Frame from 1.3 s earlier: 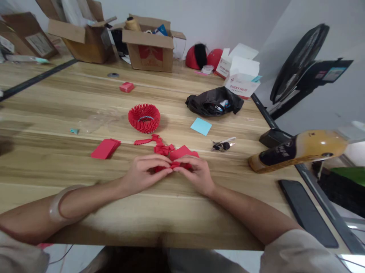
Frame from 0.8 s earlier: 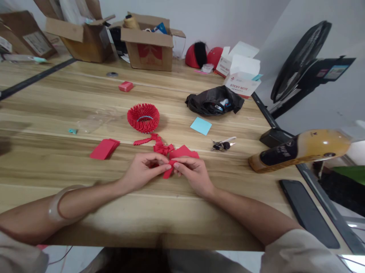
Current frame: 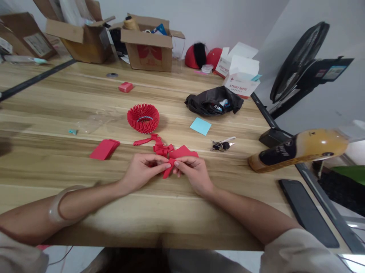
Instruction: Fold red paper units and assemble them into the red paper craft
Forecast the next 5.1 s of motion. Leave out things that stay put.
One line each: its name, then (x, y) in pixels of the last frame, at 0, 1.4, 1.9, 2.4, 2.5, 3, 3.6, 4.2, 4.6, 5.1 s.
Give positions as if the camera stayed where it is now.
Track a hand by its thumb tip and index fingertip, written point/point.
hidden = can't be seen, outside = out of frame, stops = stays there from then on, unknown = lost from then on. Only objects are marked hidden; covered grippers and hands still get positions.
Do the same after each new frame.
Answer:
left hand: (170, 165)/(170, 163) (169, 163)/(166, 158) (166, 160)/(156, 152) (164, 162)/(164, 163) (165, 164)/(163, 167) (167, 166)/(166, 170) (169, 170)/(168, 172) (169, 168)/(170, 167) (168, 167)/(173, 168) (170, 169)/(171, 172)
right hand: (174, 162)/(172, 163) (170, 167)/(172, 173) (170, 167)/(171, 172) (175, 162)/(179, 168) (175, 162)/(179, 167) (172, 171)/(171, 170) (169, 174)/(170, 169) (173, 167)/(176, 166) stops

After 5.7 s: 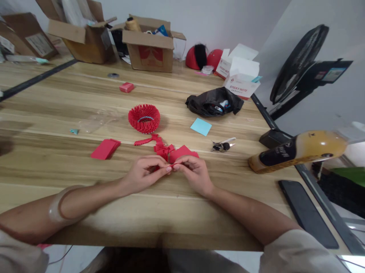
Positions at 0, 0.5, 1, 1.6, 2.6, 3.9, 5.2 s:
right hand: (174, 167)/(176, 167) (174, 168)/(175, 166) (173, 170)/(174, 166) (175, 168)/(172, 164) (172, 173)/(165, 174) (173, 168)/(176, 166) (176, 164)/(177, 163)

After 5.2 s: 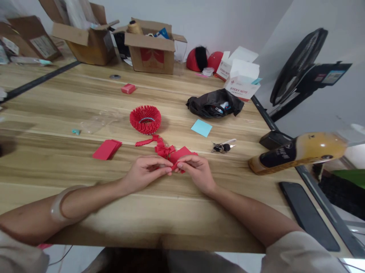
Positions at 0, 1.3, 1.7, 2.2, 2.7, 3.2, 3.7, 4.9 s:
red paper piece: (174, 166) (166, 160) hidden hidden hidden hidden hidden hidden
red paper piece: hidden (181, 162) (176, 161) (175, 165) stops
left hand: (170, 169)/(173, 169) (165, 163)/(169, 162) (165, 163)/(169, 161) (165, 164)/(169, 164) (162, 164)/(168, 163) (164, 169)/(172, 169) (171, 182)/(176, 180) (168, 169)/(171, 168)
right hand: (177, 165)/(178, 164) (175, 169)/(174, 157) (182, 165)/(174, 163) (176, 166)/(178, 170) (182, 164)/(177, 164) (175, 168)/(183, 172) (172, 189)/(179, 188) (172, 175)/(180, 172)

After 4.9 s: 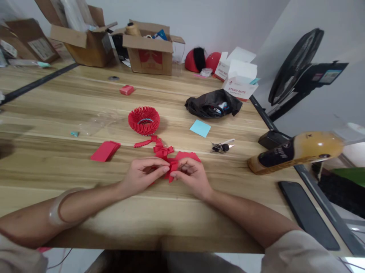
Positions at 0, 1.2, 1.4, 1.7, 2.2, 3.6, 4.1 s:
right hand: (170, 176)/(178, 173) (175, 163)/(173, 169) (174, 164)/(172, 169) (174, 163)/(173, 169) (174, 163)/(174, 169) (172, 167)/(174, 176) (175, 165)/(176, 174)

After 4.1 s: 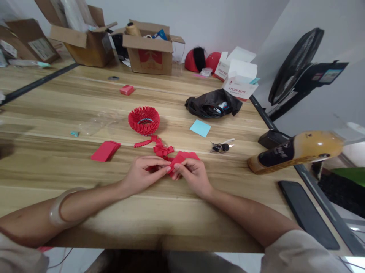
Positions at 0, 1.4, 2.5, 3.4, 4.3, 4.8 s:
left hand: (169, 168)/(172, 166) (167, 169)/(168, 171) (166, 166)/(169, 166) (166, 169)/(172, 166) (169, 169)/(172, 171) (168, 171)/(167, 176)
right hand: (175, 164)/(176, 174) (175, 168)/(175, 173) (175, 170)/(169, 173) (172, 173)/(173, 168) (174, 171)/(174, 168) (174, 170)/(175, 171)

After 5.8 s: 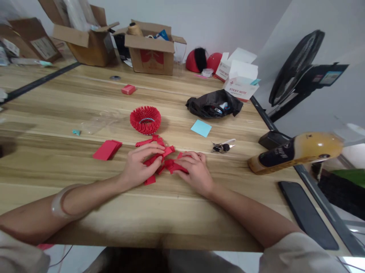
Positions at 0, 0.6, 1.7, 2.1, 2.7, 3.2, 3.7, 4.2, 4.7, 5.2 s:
red paper piece: hidden (171, 174) (166, 172) (166, 171) (167, 172) (172, 171) (172, 165) stops
stack of red paper sheets: (186, 158) (191, 159) (195, 160) stops
left hand: (161, 157)/(165, 155) (160, 157)/(167, 157) (164, 163)/(170, 165) (164, 163)/(170, 165) (165, 164)/(171, 166) (171, 176)/(174, 171) (170, 167)/(168, 168) (171, 168)/(169, 169) (171, 171)/(173, 165) (168, 168)/(173, 163)
right hand: (173, 172)/(172, 164) (167, 188)/(168, 174) (165, 189)/(164, 170) (172, 177)/(166, 172) (173, 177)/(165, 174) (178, 170)/(177, 169) (178, 167)/(177, 172) (171, 173)/(173, 170) (174, 167)/(177, 171) (177, 163)/(175, 168)

